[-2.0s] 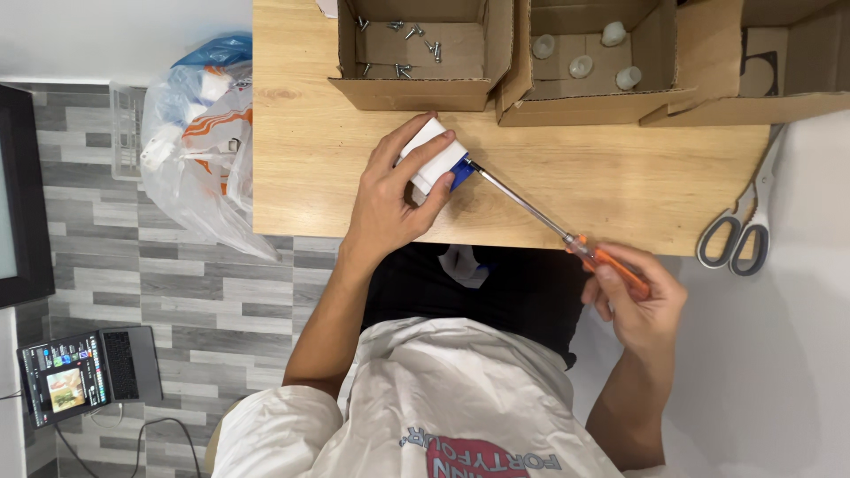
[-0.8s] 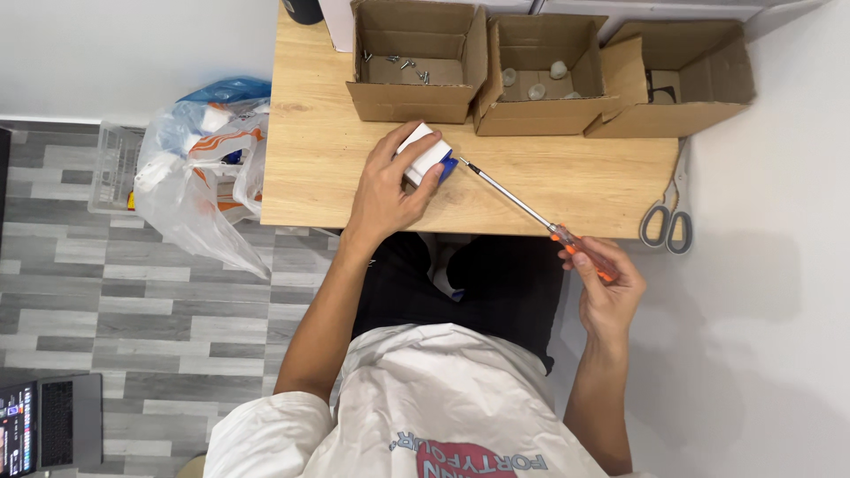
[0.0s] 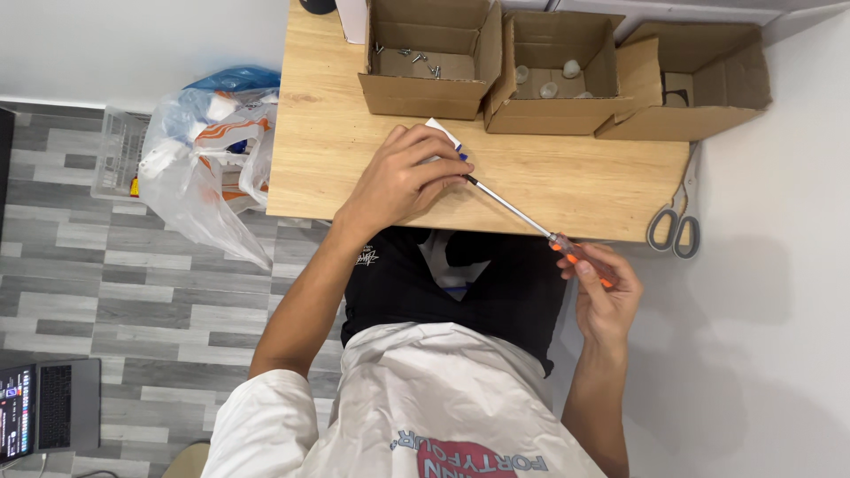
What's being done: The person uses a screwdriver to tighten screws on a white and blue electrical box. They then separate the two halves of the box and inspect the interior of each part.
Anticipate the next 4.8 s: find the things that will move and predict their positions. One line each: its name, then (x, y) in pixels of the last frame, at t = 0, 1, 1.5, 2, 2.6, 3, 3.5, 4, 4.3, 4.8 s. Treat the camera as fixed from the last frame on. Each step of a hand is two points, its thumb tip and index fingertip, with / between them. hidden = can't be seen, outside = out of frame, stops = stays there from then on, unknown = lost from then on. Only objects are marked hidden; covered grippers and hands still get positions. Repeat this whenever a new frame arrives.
white and blue plastic box: (445, 139) (445, 139) (437, 144) (437, 146) (437, 151) stops
orange-handled screwdriver: (546, 234) (554, 200) (552, 203) (553, 215) (547, 231) (540, 230) (540, 231) (544, 235) (541, 232) (538, 230)
left hand: (468, 175)/(470, 171) (452, 49)/(446, 30) (447, 185)/(452, 132) (457, 181)/(444, 133) (447, 159)/(445, 136) (445, 156)/(444, 137) (455, 177)/(444, 135) (452, 183)/(443, 138) stops
right hand: (581, 264)/(587, 247) (590, 230)/(595, 217) (591, 230)/(595, 214) (592, 239)/(597, 223) (586, 247)/(587, 235) (578, 243)/(579, 233) (578, 243)/(580, 233) (588, 239)/(579, 235) (580, 244)/(577, 232) (580, 237)/(572, 224)

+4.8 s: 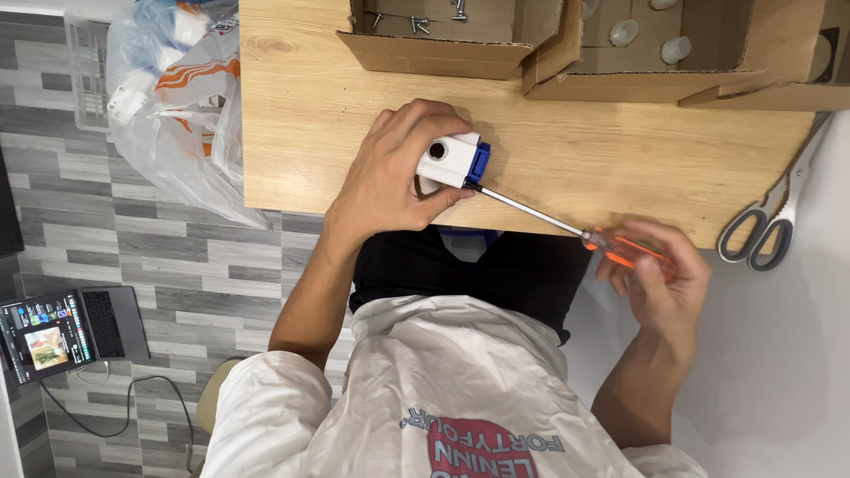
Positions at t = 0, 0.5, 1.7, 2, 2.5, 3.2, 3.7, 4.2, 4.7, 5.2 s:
right hand: (634, 254)/(625, 229) (607, 269)/(628, 243) (626, 256)/(616, 239) (609, 270)/(633, 245) (634, 252)/(624, 236) (643, 251)/(622, 235) (614, 270)/(634, 258) (631, 256)/(625, 237) (641, 264)/(655, 232) (640, 262)/(652, 246)

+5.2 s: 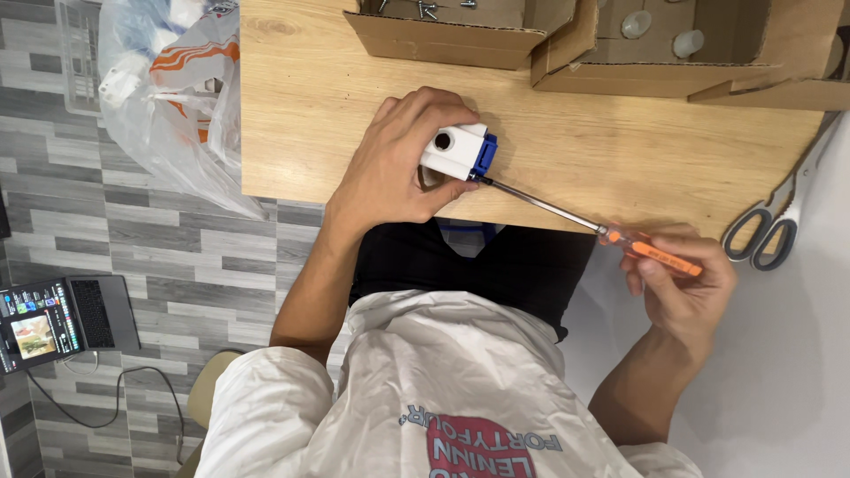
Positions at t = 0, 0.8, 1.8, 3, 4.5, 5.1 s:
left hand: (485, 187)/(475, 120) (484, 185)/(475, 122) (482, 185)/(474, 119) (482, 184)/(472, 119) (494, 204)/(487, 168) (466, 44)/(485, 4)
right hand: (645, 262)/(658, 246) (627, 263)/(652, 255) (650, 258)/(650, 229) (622, 268)/(647, 244) (658, 264)/(654, 251) (665, 262)/(660, 251)

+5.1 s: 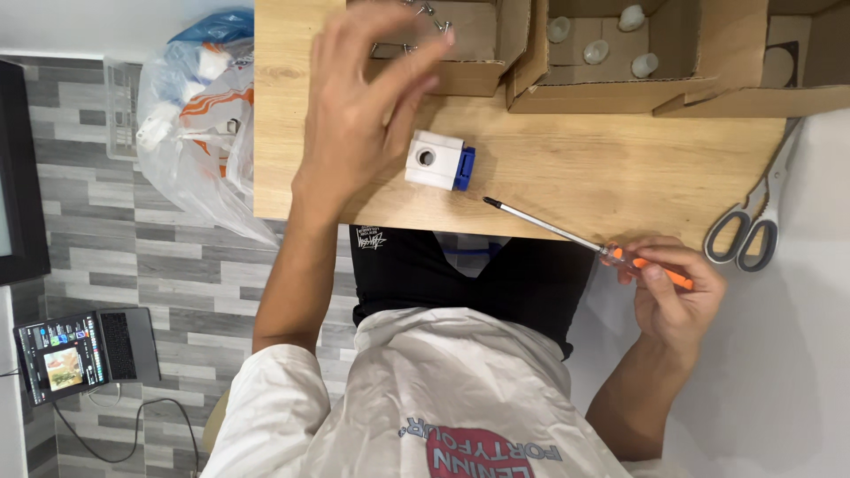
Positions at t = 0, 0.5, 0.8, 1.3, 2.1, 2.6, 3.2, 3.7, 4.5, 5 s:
orange-handled screwdriver: (592, 246) (591, 241) (587, 241) (576, 245) (574, 241) stops
left hand: (436, 79)/(444, 48) (467, 197)/(468, 153) (454, 160)/(455, 130) (470, 213)/(467, 139) (473, 207)/(469, 148) stops
right hand: (647, 266)/(643, 256) (641, 260)/(641, 253) (635, 261)/(636, 253) (624, 261)/(622, 252) (625, 248)/(611, 243) (609, 265)/(613, 243) (626, 260)/(604, 240) (596, 276)/(613, 246) (606, 268)/(612, 242) (635, 252)/(614, 239)

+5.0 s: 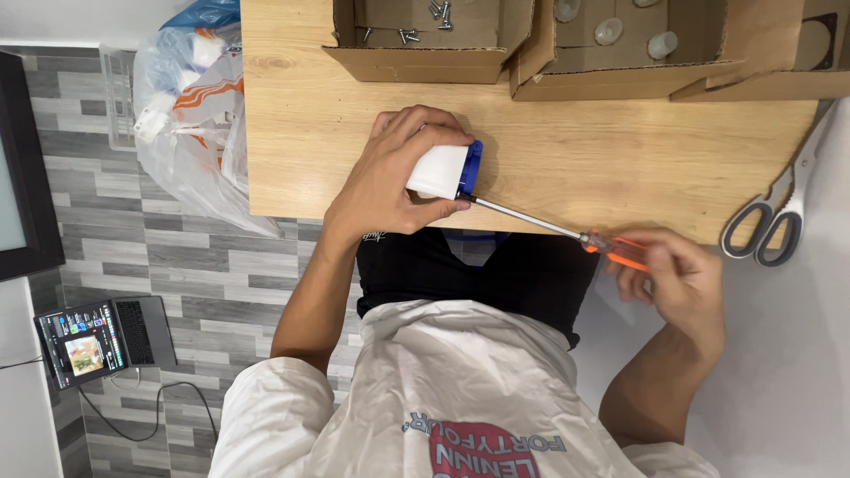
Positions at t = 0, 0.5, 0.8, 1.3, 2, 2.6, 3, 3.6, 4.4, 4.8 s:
right hand: (648, 248)/(626, 232) (625, 261)/(639, 256) (654, 249)/(636, 233) (623, 263)/(642, 252) (628, 255)/(638, 239) (640, 248)/(631, 231) (628, 257)/(655, 236) (624, 257)/(642, 245) (628, 257)/(648, 242) (652, 247)/(640, 233)

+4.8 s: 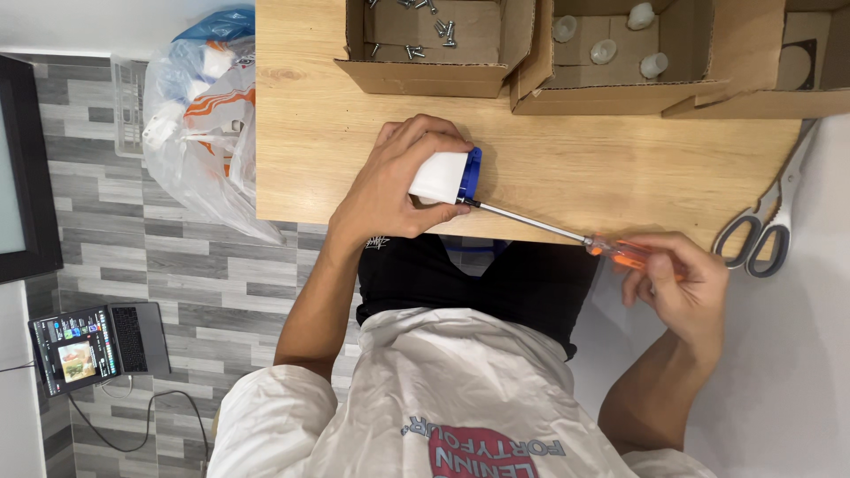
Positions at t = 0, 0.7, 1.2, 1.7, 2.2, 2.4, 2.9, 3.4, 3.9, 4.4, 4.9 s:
orange-handled screwdriver: (583, 239) (582, 240) (583, 240) (587, 245) (581, 247) (583, 248) (583, 251) (568, 246) (572, 248) (590, 247) (611, 220)
small silver screw: hidden hidden hidden hidden hidden hidden hidden hidden (472, 184) (474, 203) hidden
left hand: (473, 211)/(471, 149) (474, 212)/(469, 150) (472, 211)/(469, 150) (472, 212)/(470, 150) (472, 213)/(470, 152) (473, 214)/(470, 151) (474, 216)/(470, 152) (464, 211)/(462, 144) (467, 208)/(461, 142) (478, 216)/(484, 195) (444, 90)/(453, 62)
right hand: (648, 254)/(636, 241) (647, 250)/(626, 244) (637, 259)/(640, 239) (621, 274)/(641, 266) (640, 263)/(625, 251) (617, 279)/(630, 265) (610, 281)/(629, 273) (652, 274)/(609, 253) (602, 284)/(617, 271) (630, 282)/(640, 269) (642, 262)/(654, 249)

